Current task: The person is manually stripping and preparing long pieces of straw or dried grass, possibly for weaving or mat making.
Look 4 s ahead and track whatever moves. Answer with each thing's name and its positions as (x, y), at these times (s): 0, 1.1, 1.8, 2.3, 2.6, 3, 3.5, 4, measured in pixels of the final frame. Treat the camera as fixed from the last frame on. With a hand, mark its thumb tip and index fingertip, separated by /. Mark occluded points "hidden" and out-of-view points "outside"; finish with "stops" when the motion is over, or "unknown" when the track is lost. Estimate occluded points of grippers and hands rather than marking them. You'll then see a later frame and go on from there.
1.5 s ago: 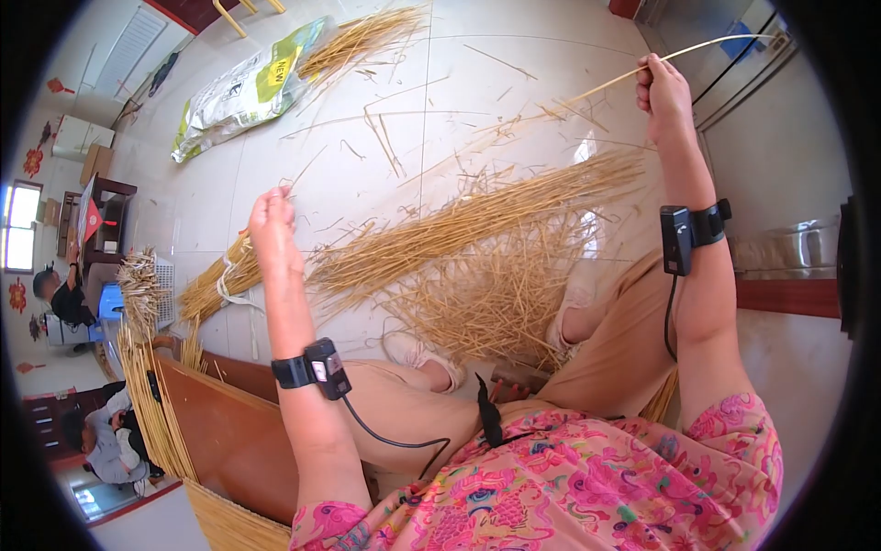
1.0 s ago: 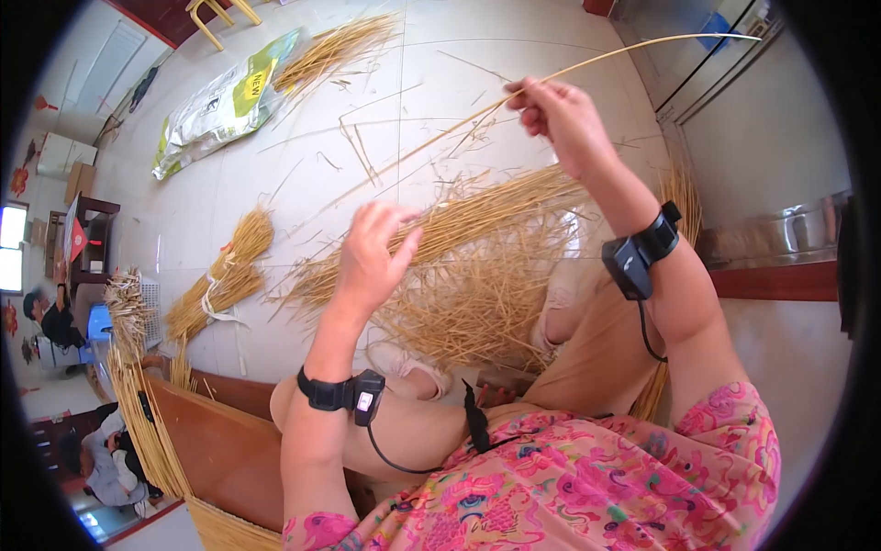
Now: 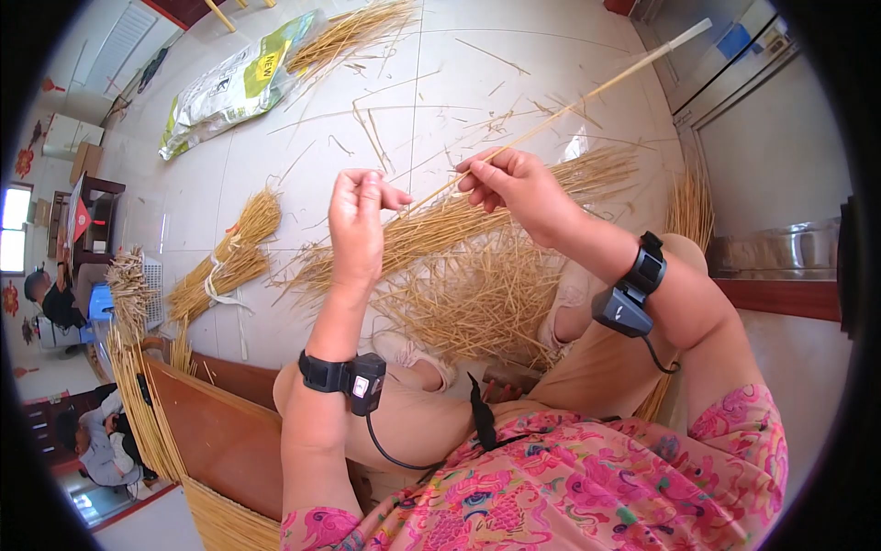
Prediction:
long straw stalk: (530, 134) (556, 123) (484, 116) (462, 170) (450, 177) (462, 152) (454, 118) (481, 124)
left hand: (374, 175)/(384, 178) (427, 214)/(424, 201) (366, 200)/(368, 195) (434, 191)/(433, 184) (422, 180)/(427, 179) (294, 162)/(303, 160) (251, 187)/(255, 176) (391, 188)/(384, 165)
right hand: (474, 164)/(460, 172) (460, 181)/(447, 176) (549, 83)/(522, 85) (462, 174)/(443, 176) (462, 178)/(443, 178) (503, 134)/(484, 142) (565, 87)/(548, 88) (551, 89)/(532, 93)

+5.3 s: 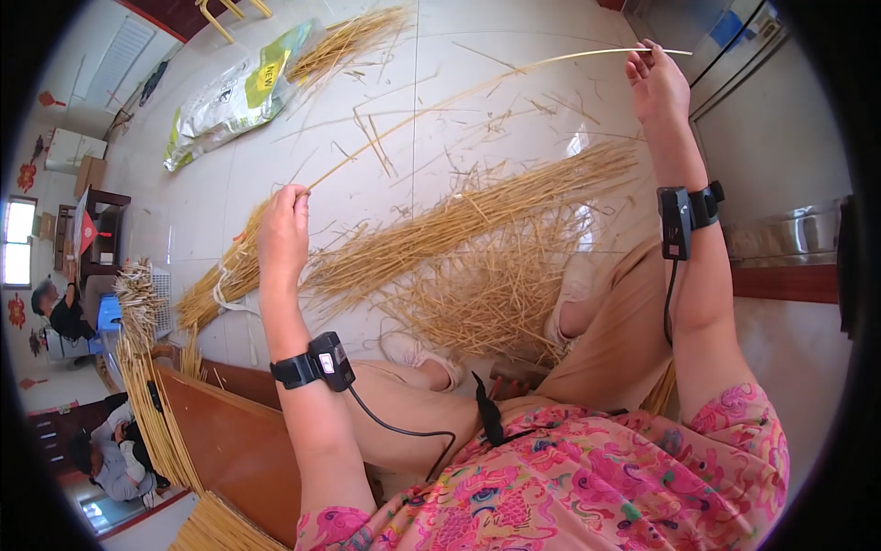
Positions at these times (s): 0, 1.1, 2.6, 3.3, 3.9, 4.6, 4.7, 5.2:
long straw stalk: (482, 85) (535, 115) (519, 119) (527, 125) (492, 130) (496, 154) stops
left hand: (307, 198)/(304, 183) (415, 201)/(413, 194) (416, 211)/(418, 206) (420, 211)/(416, 203) (322, 229)/(319, 224) (435, 196)/(434, 191) (434, 197)/(430, 194) (429, 204)/(427, 200)
right hand: (651, 40)/(636, 39) (454, 165)/(443, 173) (456, 174)/(445, 177) (451, 183)/(438, 183) (517, 113)/(496, 123) (458, 173)/(439, 181) (455, 176)/(441, 182) (450, 185)/(442, 188)

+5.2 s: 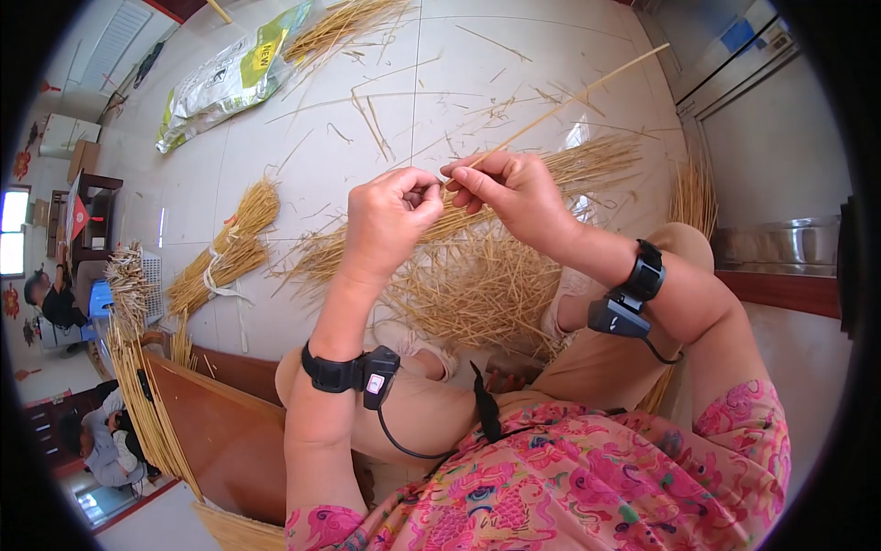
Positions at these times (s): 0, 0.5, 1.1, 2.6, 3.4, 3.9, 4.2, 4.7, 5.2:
long straw stalk: (509, 139) (512, 139) (516, 138) (524, 137) (515, 126) (518, 136) (516, 121) (530, 59) (316, 120)
left hand: (433, 191)/(432, 186) (433, 198)/(432, 193) (431, 198)/(429, 191) (431, 199)/(431, 193) (417, 192)/(421, 185) (422, 200)/(423, 198) (378, 173)/(371, 173) (332, 196)/(329, 188) (337, 133)/(356, 115)
right hand: (458, 172)/(449, 174) (457, 179)/(446, 183) (459, 178)/(446, 178) (460, 180)/(446, 175) (463, 170)/(450, 168) (457, 182)/(444, 181) (481, 139)/(468, 137) (620, 32)/(608, 25) (433, 235)/(423, 209)

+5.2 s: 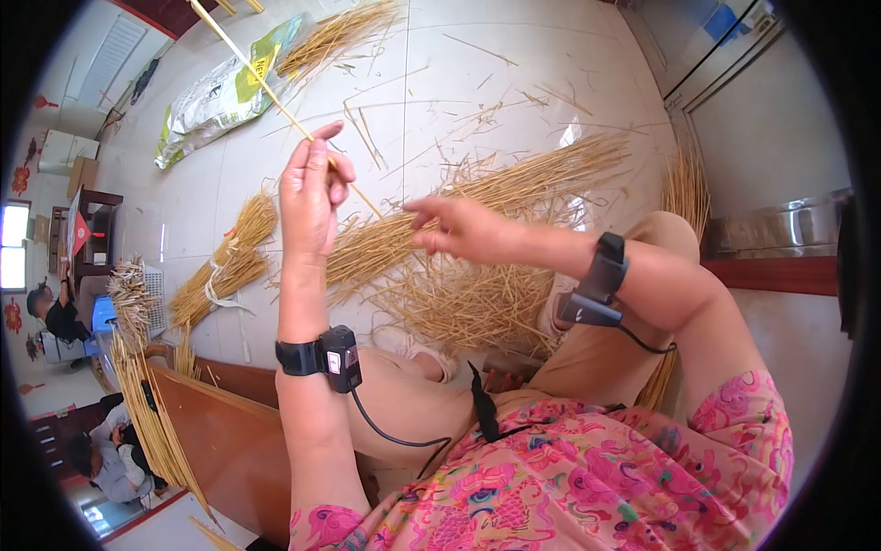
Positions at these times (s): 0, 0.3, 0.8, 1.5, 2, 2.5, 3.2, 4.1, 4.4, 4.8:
long straw stalk: (303, 131) (451, 96) (729, 170) hidden hidden hidden hidden hidden hidden hidden
long straw stalk: hidden hidden hidden hidden hidden hidden hidden (528, 104) (566, 117) (524, 108)
left hand: (322, 142)/(341, 125) (382, 164)/(355, 128) (398, 233)/(393, 208) (404, 241)/(398, 221) (408, 259)/(404, 246) (394, 259)/(392, 262) (406, 219)/(406, 217) (390, 198)/(394, 185) (427, 203)/(429, 177) (406, 196)/(408, 191)
right hand: (418, 235)/(409, 212) (459, 126)/(453, 126) (714, 279)/(718, 276) (653, 450)/(657, 447) (726, 225)/(720, 215) (483, 198)/(484, 188) (481, 159)/(485, 152) (456, 216)/(466, 223) (454, 170)/(449, 174) (457, 147)/(451, 153)

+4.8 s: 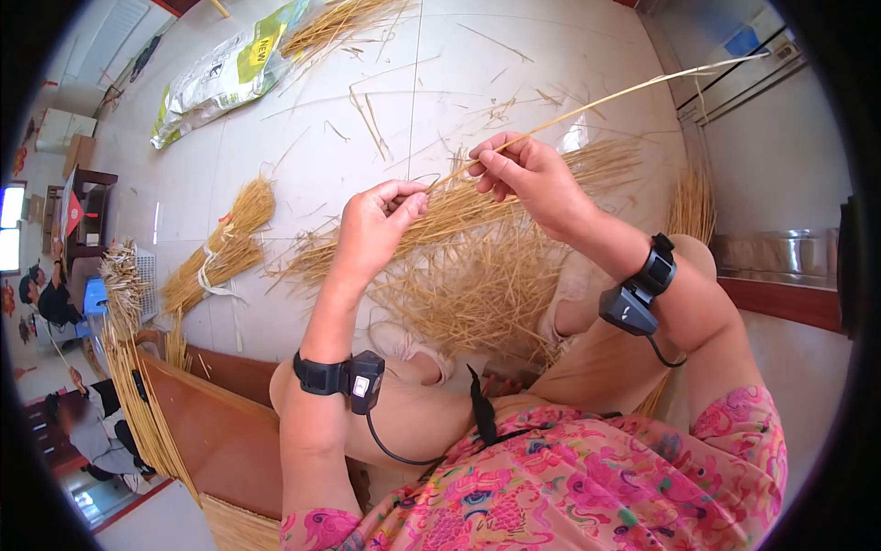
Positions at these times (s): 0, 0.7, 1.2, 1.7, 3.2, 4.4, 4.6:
long straw stalk: (557, 118) (523, 136) (520, 107) (554, 97) (546, 95) (555, 92) (555, 112)
left hand: (423, 200)/(424, 194) (317, 167)/(319, 172) (449, 250)/(449, 237) (395, 193)/(395, 188) (408, 201)/(410, 202) (406, 221)/(405, 201) (428, 192)/(420, 156)
right hand: (484, 154)/(476, 159) (511, 132)/(501, 142) (550, 97)/(539, 103) (535, 101)/(524, 113) (530, 103)/(523, 111) (549, 89)/(538, 94) (498, 139)/(491, 143)

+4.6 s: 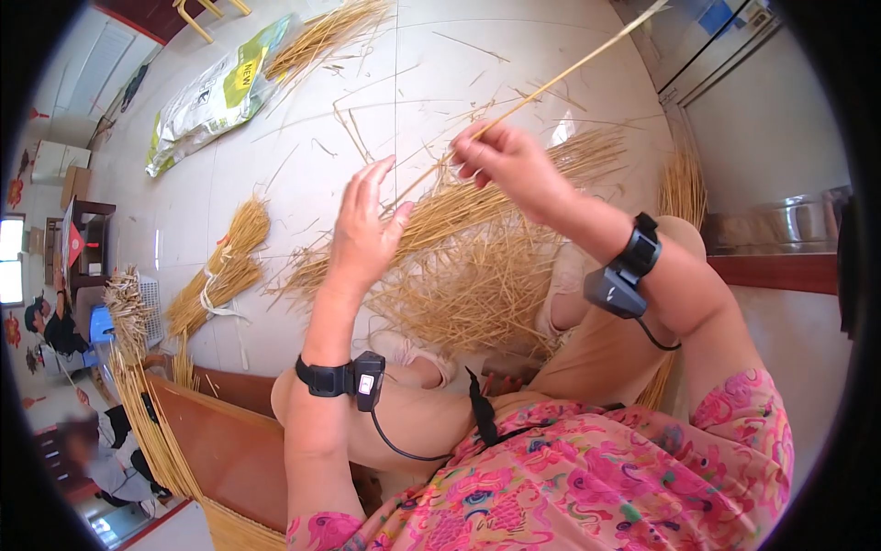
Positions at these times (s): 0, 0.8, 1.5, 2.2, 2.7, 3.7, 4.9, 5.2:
long straw stalk: (516, 107) (510, 99) (504, 120) (500, 155) (484, 135) (517, 124) (508, 121) (504, 117)
left hand: (402, 198)/(390, 164) (416, 210)/(410, 190) (414, 201)/(417, 198) (345, 176)/(356, 176) (340, 214)/(344, 212) (414, 217)/(414, 212) (405, 219)/(406, 213) (401, 220)/(404, 216)
right hand: (462, 140)/(457, 144) (452, 151)/(439, 163) (447, 167)/(443, 174) (444, 185)/(446, 188) (476, 134)/(473, 138) (441, 189)/(440, 190) stops

